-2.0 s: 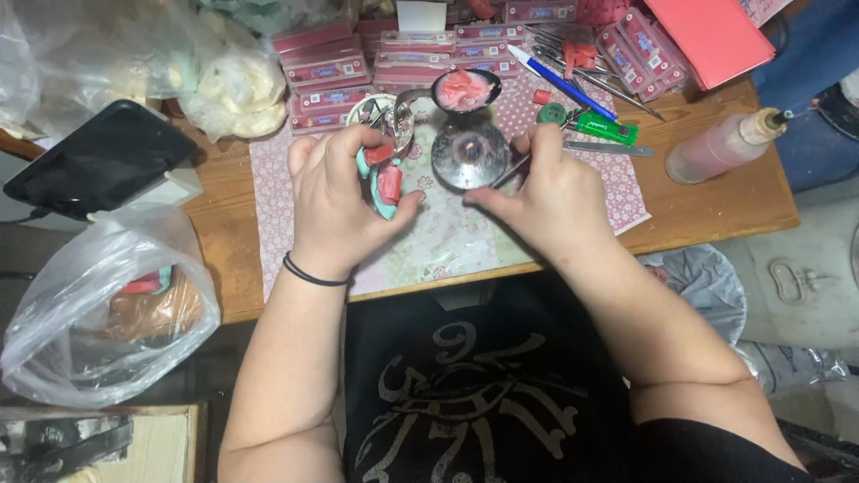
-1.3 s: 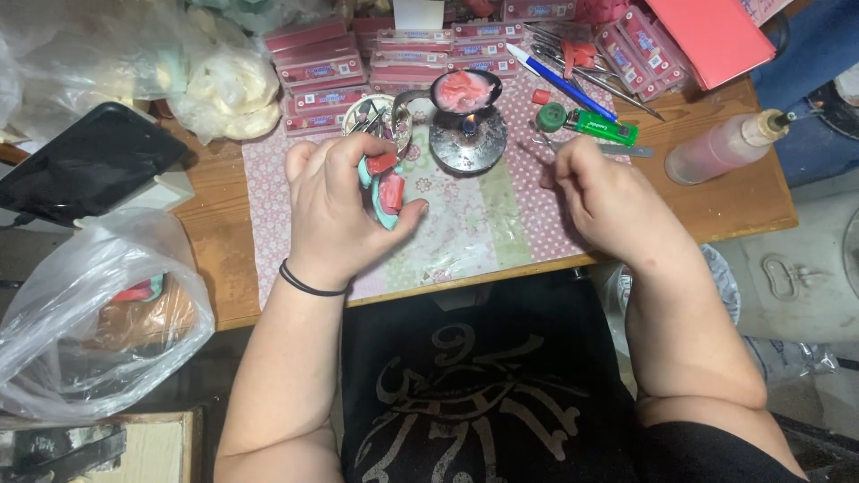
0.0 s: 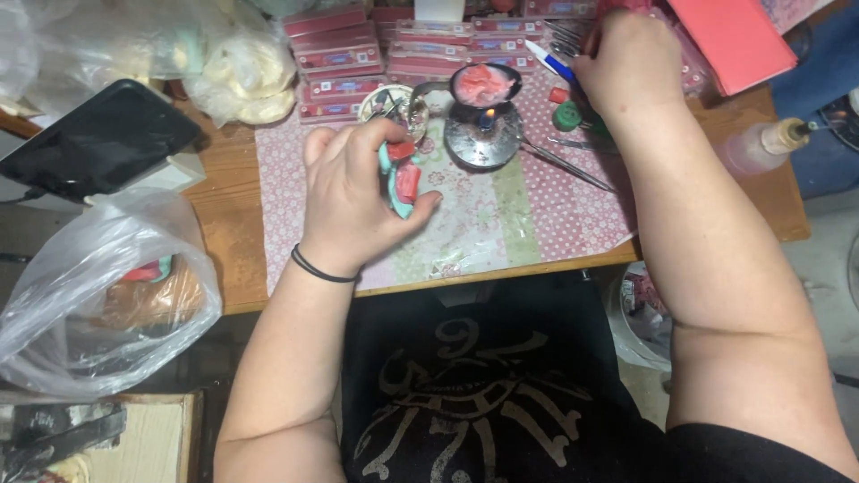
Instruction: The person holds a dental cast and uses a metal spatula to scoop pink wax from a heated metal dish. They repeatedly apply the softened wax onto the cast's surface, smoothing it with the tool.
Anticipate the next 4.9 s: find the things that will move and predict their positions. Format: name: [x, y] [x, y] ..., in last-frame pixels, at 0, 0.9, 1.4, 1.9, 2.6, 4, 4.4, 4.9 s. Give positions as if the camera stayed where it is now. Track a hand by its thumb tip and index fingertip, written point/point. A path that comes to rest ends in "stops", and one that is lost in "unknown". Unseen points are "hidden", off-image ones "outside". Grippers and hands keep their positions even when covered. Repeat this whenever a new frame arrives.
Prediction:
teal dental cast with pink wax: [400, 174] [397, 173] [401, 174] [400, 174] [400, 174] [396, 168] [398, 172] [418, 141]
metal wax spatula: [566, 166] [566, 166] [566, 166] [566, 166] [566, 166] [566, 166] [568, 165] [549, 129]
small pink wax piece: hidden [535, 22] [546, 44] [541, 38] [488, 75] hidden hidden hidden
left hand: [437, 197]/[400, 137] [428, 195]/[394, 136] [432, 197]/[397, 133] [432, 196]/[397, 135] [434, 195]/[396, 137] [433, 191]/[395, 126] [442, 203]/[397, 129] [465, 175]/[418, 94]
right hand: [588, 61]/[587, 61] [533, 44]/[521, 6] [546, 43]/[524, 32] [538, 49]/outside [495, 68]/[490, 57] [575, 120]/[608, 105] [578, 174]/[554, 172] [541, 123]/[531, 117]

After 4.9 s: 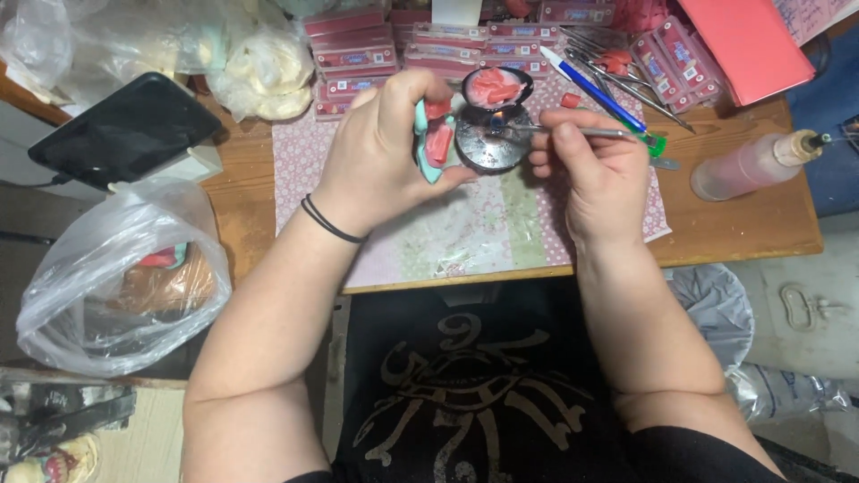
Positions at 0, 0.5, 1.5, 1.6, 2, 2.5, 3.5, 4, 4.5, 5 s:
teal dental cast with pink wax: [434, 138] [428, 146] [434, 152] [435, 154] stops
metal wax spatula: [564, 130] [571, 139] [573, 135] [572, 136] [572, 138] [572, 140] [570, 139] [569, 139] [568, 139] [536, 170]
left hand: [478, 173]/[436, 92] [461, 190]/[435, 100] [462, 192]/[440, 110] [463, 193]/[440, 111] [462, 196]/[440, 118] stops
right hand: [555, 124]/[546, 119] [574, 124]/[554, 127] [573, 124]/[559, 126] [574, 124]/[559, 127] [578, 124]/[560, 128] [579, 125]/[559, 129] [579, 125]/[560, 128] [579, 125]/[560, 128] [577, 125]/[559, 128] [550, 169]/[524, 162]

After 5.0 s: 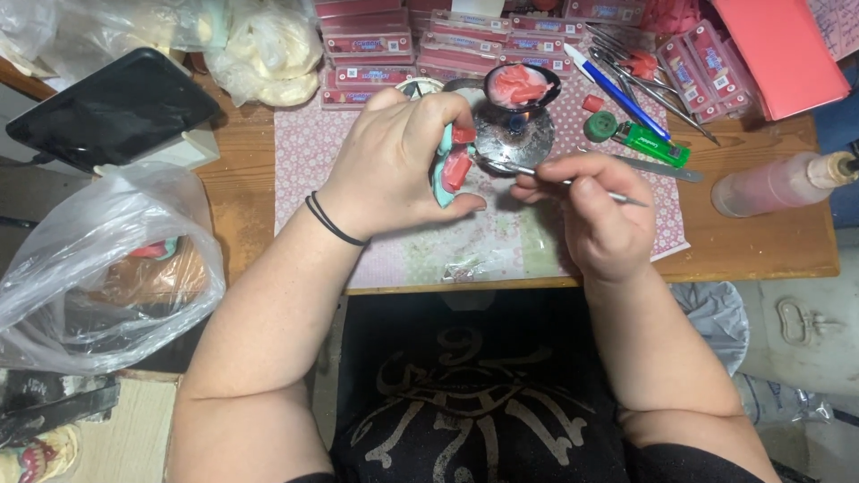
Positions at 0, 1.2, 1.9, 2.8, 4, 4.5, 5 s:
metal wax spatula: [561, 181] [535, 199] [537, 203] [535, 208] [541, 194] [534, 204] [516, 233]
left hand: [477, 206]/[460, 124] [476, 214]/[463, 129] [475, 213]/[462, 128] [475, 207]/[461, 131] [482, 214]/[462, 127] [474, 211]/[462, 130] [456, 174]/[457, 125]
right hand: [575, 180]/[546, 171] [542, 204]/[515, 192] [544, 208]/[519, 199] [546, 215]/[521, 203] [548, 203]/[524, 187] [540, 214]/[516, 195] [516, 246]/[495, 233]

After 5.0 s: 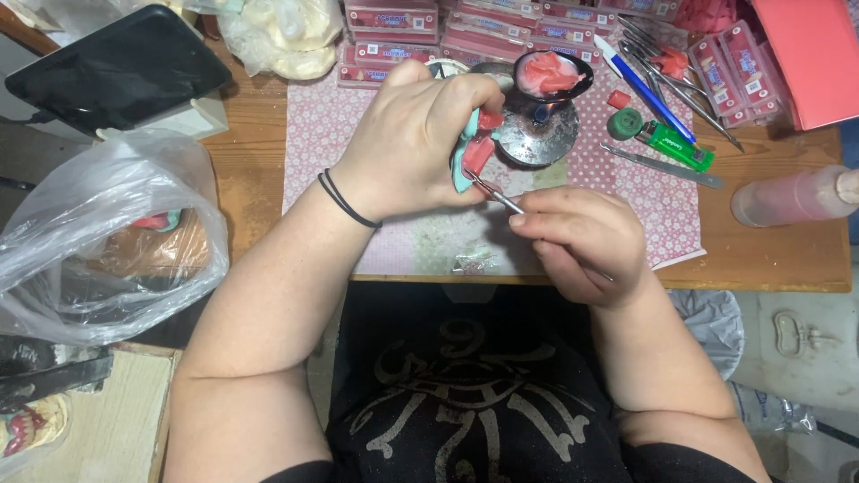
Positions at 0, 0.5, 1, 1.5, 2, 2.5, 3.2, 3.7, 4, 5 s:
teal dental cast with pink wax: [474, 149] [472, 144] [474, 152] [472, 153] [471, 153] [472, 155] [469, 146] [464, 156] [466, 205] [490, 194]
metal wax spatula: [540, 227] [543, 225] [546, 213] [531, 226] [545, 214] [555, 216] [645, 144] [699, 162] [583, 164] [572, 190]
left hand: [479, 162]/[488, 109] [492, 186]/[485, 93] [488, 192]/[489, 114] [484, 170]/[489, 114] [490, 202]/[487, 111] [495, 215]/[488, 108] [500, 212]/[490, 98] [501, 215]/[498, 79] [479, 265]/[504, 138] [485, 242]/[486, 151]
right hand: [540, 240]/[517, 225] [545, 242]/[525, 223] [547, 236]/[525, 202] [522, 245]/[506, 216] [545, 236]/[527, 205] [563, 233]/[537, 208] [647, 141]/[637, 131] [704, 180]/[680, 143] [528, 243]/[556, 210] [492, 234]/[545, 217]

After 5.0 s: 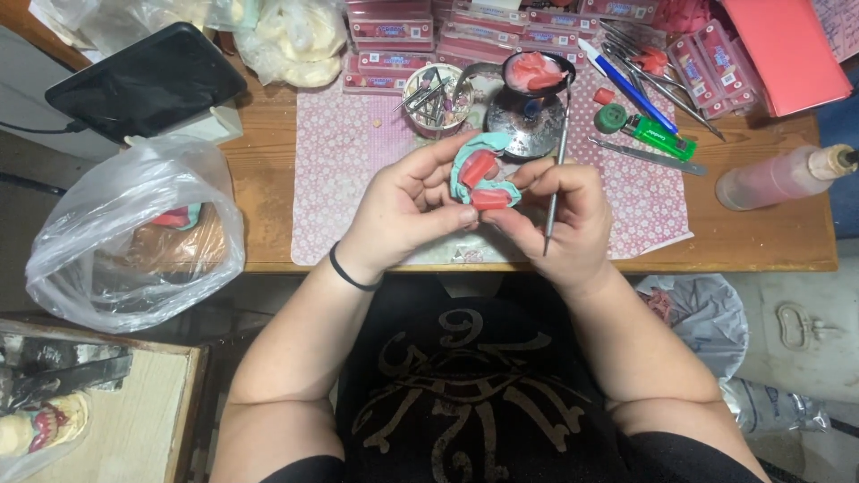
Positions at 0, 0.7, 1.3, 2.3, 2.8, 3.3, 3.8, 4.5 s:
teal dental cast with pink wax: [483, 174] [475, 149] [473, 156] stops
metal wax spatula: [558, 168] [599, 137] stops
left hand: [480, 218]/[478, 135] [480, 188]/[459, 113] [477, 193]/[462, 123] stops
right hand: [487, 213]/[534, 194] [604, 131]/[585, 114] [615, 134]/[592, 120] [621, 134]/[595, 122] [621, 135]/[595, 121] [618, 136]/[595, 121] stops

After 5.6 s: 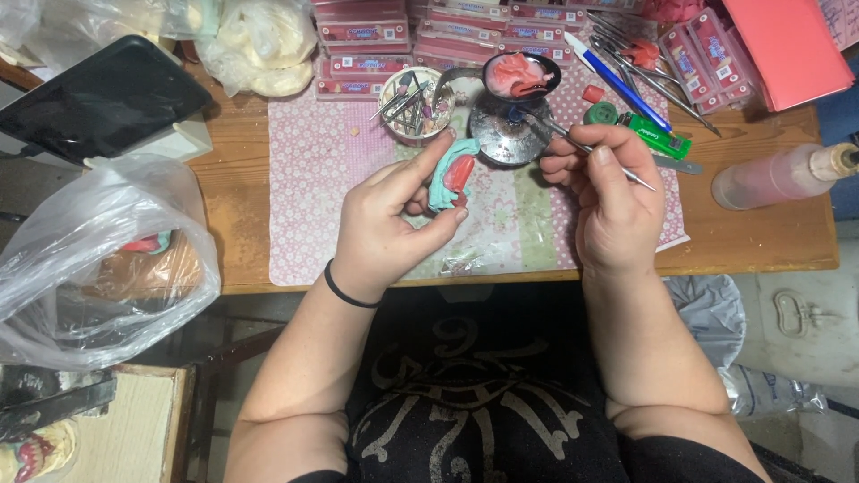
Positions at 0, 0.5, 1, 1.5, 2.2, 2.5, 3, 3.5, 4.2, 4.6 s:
metal wax spatula: [588, 150] [542, 207] [539, 209] [538, 212] [538, 216] [538, 213] [548, 210] [540, 217] [550, 204] [549, 201]
right hand: [602, 149]/[579, 133] [546, 227]/[517, 205] [546, 228]/[516, 210] [549, 228]/[519, 211] [544, 231]/[514, 214] [545, 229]/[518, 211] [554, 224]/[527, 207] [547, 231]/[519, 212] [558, 218]/[527, 201] [558, 216]/[529, 201]

